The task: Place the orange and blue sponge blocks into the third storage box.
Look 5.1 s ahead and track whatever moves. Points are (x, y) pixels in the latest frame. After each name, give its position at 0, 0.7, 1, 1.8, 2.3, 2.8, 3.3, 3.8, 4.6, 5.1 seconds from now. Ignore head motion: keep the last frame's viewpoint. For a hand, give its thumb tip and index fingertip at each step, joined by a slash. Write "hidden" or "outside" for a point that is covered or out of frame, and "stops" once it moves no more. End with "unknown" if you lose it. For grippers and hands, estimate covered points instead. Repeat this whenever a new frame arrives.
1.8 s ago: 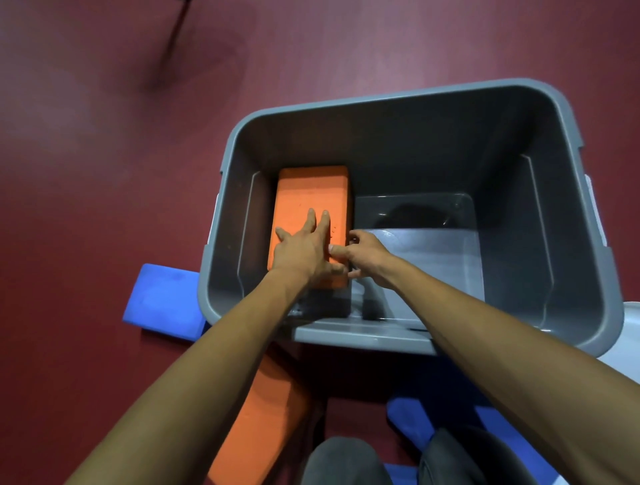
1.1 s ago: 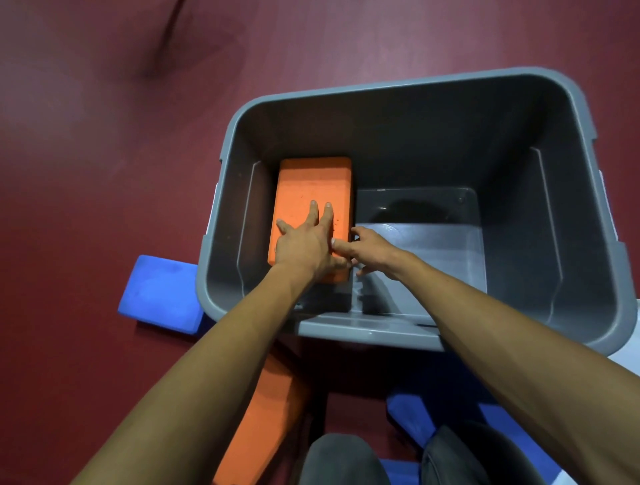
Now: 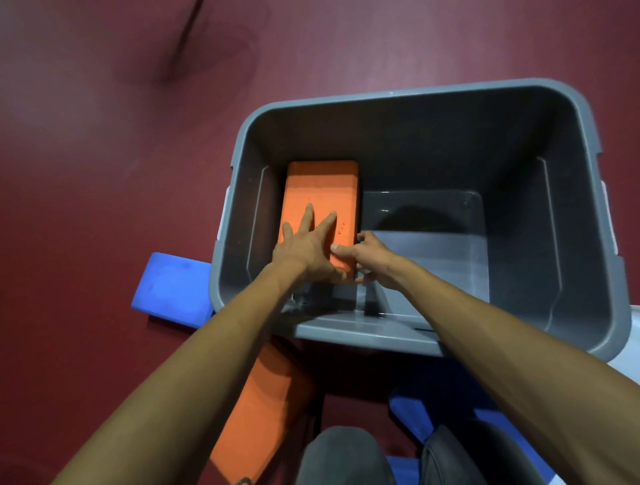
orange sponge block: (320, 214) (338, 230) (351, 262) (375, 238) (391, 199) (355, 163) (318, 138) (286, 153) (279, 181) (285, 175)
orange sponge block: hidden (361, 282) (356, 284) (343, 290) (367, 276) (330, 274) (253, 262) (243, 253) (281, 258) (295, 254)
left hand: (345, 275)/(331, 211) (339, 248)/(323, 286) (359, 271)/(342, 276) (324, 278)/(286, 248) (347, 273)/(312, 267) (326, 260)/(305, 263) (287, 231)/(231, 207) (274, 250)/(215, 217) (302, 263)/(259, 210) (311, 249)/(283, 205)
right hand: (334, 251)/(353, 239) (342, 220)/(356, 226) (341, 253)/(352, 249) (395, 236)/(408, 214) (391, 170)/(404, 146) (338, 103)/(371, 102) (280, 59)/(341, 42) (243, 82)/(289, 69) (255, 156)/(281, 115) (274, 163)/(291, 127)

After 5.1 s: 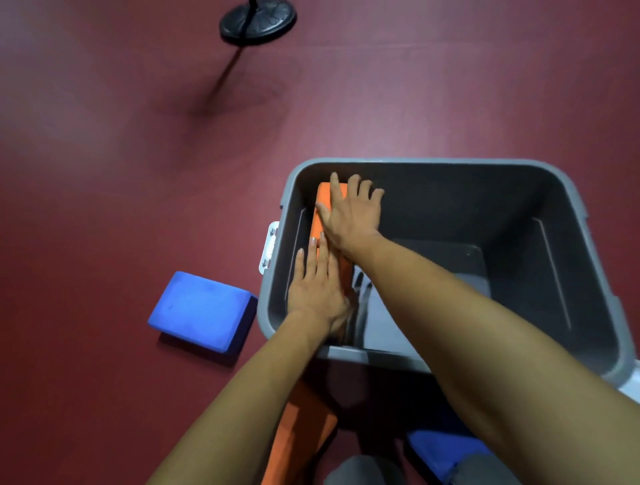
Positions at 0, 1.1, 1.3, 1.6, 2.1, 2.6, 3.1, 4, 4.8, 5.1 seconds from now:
orange sponge block: (339, 285) (320, 300) stops
orange sponge block: (298, 432) (298, 432) (298, 432) (298, 432) (298, 432) (298, 432) (279, 447) (291, 478) (304, 456) (355, 396)
blue sponge block: outside outside outside outside outside outside outside outside (591, 469) outside
left hand: (352, 282)/(328, 240) outside/(307, 373) outside/(274, 436) outside outside/(273, 442) outside/(237, 433) outside/(214, 436) outside/(242, 470) outside/(45, 297) outside/(124, 198)
right hand: (322, 202)/(338, 173) (325, 464)/(335, 371) outside/(300, 439) outside/(293, 472) outside/(308, 434) outside/(367, 484) outside outside outside unknown

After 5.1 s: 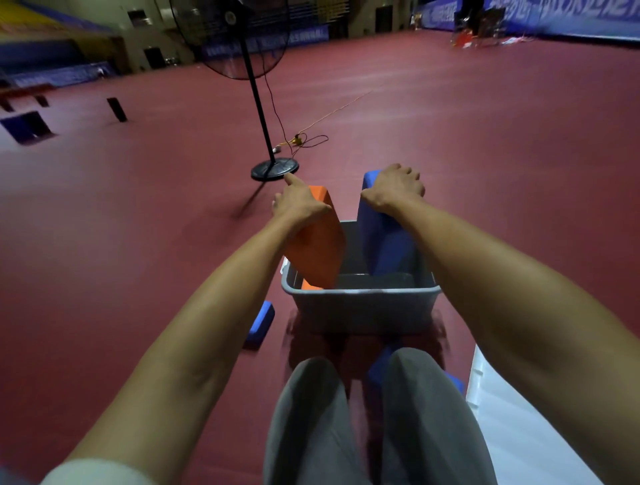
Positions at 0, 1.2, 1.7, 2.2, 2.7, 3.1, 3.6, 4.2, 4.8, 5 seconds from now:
orange sponge block: (316, 240) (320, 211) (328, 217) (329, 234) (328, 252) (329, 258) (331, 261) (325, 255) (332, 265) (332, 265)
blue sponge block: (384, 228) (353, 230) (362, 234) (359, 229) (346, 239) (354, 232) (339, 220) (331, 232) (338, 235) (338, 236)
left hand: (331, 207)/(287, 179) (341, 206)/(327, 203) (353, 211)/(342, 208) (345, 234)/(331, 229) (346, 269)/(320, 250) (346, 272)/(325, 256) (345, 275)/(324, 252) (336, 255)/(312, 249) (351, 277)/(325, 254) (348, 280)/(324, 251)
right hand: (368, 193)/(400, 174) (345, 212)/(361, 205) (357, 215)/(366, 206) (351, 214)/(366, 207) (337, 227)/(352, 221) (350, 213)/(365, 209) (338, 200)/(352, 196) (321, 218)/(340, 211) (327, 226)/(343, 215) (329, 227)/(341, 216)

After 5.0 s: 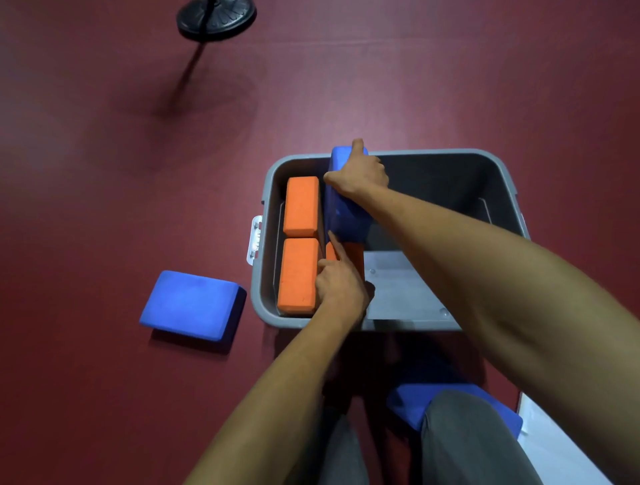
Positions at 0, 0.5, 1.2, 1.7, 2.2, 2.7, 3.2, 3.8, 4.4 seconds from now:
blue sponge block: (348, 195) (340, 201) (334, 207) (340, 205) stops
blue sponge block: (443, 400) (443, 400) (443, 400) (443, 400) (443, 400) (443, 400) (454, 414) (486, 401) (614, 371)
left hand: (369, 282)/(326, 230) (354, 270)/(319, 228) (345, 271)/(314, 232) (356, 278)/(338, 217) (471, 399)/(467, 319) (466, 456)/(483, 395) (444, 419)/(422, 353) (469, 380)/(416, 360) (578, 348)/(523, 348)
right hand: (332, 179)/(354, 152) (322, 181)/(357, 160) (324, 195)/(357, 179) (350, 230)/(374, 213) (495, 404)/(524, 329) (492, 459)/(511, 403) (479, 432)/(515, 412) (519, 399)/(547, 390) outside

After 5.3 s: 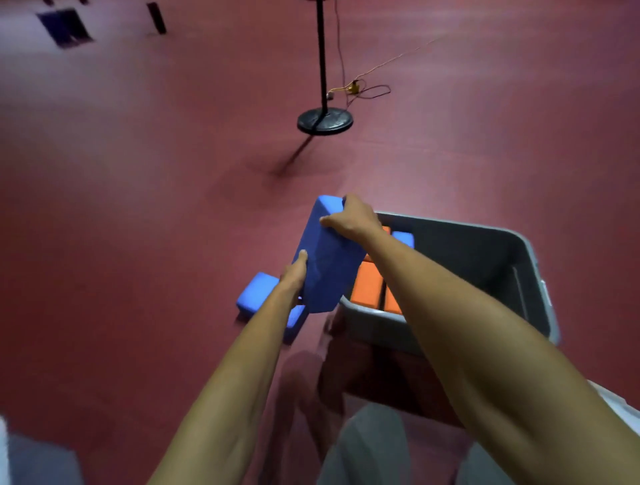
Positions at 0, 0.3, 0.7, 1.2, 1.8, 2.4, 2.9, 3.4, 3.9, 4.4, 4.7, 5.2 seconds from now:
blue sponge block: (329, 254) (291, 242) (274, 245) (272, 247) (328, 196) (455, 210) (487, 229) (449, 243) (427, 248) stops
blue sponge block: (266, 300) (266, 300) (278, 302) (277, 302) (289, 237) (414, 231) (441, 268) (428, 289) (423, 295) (420, 297) (426, 296) (426, 296)
left hand: (305, 249)/(304, 269) (280, 272)/(272, 283) (274, 291)/(245, 280) (268, 285)/(234, 291) (304, 222)/(275, 200) (439, 222)/(403, 180) (463, 266)/(428, 225) (444, 315)/(431, 270) (437, 316)/(427, 284) (440, 316)/(425, 284) (433, 309)/(422, 280) (443, 286)/(436, 262)
right hand: (324, 220)/(342, 208) (286, 226)/(308, 208) (268, 251)/(279, 223) (273, 257)/(273, 227) (321, 195)/(348, 162) (447, 201)/(491, 166) (473, 222)/(520, 203) (439, 236)/(472, 224) (412, 244)/(445, 233) (404, 249)/(433, 237) (417, 257)/(438, 242) (443, 265)/(464, 243)

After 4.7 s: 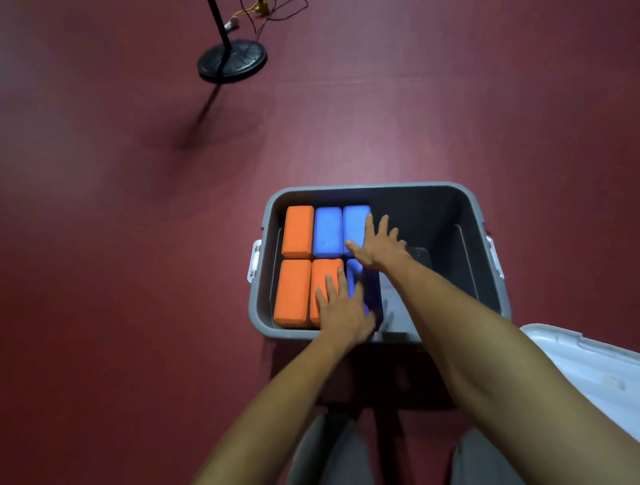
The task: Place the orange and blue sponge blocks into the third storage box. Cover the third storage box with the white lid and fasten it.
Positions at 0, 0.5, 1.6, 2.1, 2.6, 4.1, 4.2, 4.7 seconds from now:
white plastic lid: (590, 380) (590, 380) (590, 380) (590, 380) (547, 434) outside outside (407, 126)
left hand: (373, 307)/(358, 271) (371, 300)/(361, 264) outside outside outside outside unknown
right hand: (348, 242)/(372, 216) (368, 269)/(394, 229) outside outside outside outside outside outside

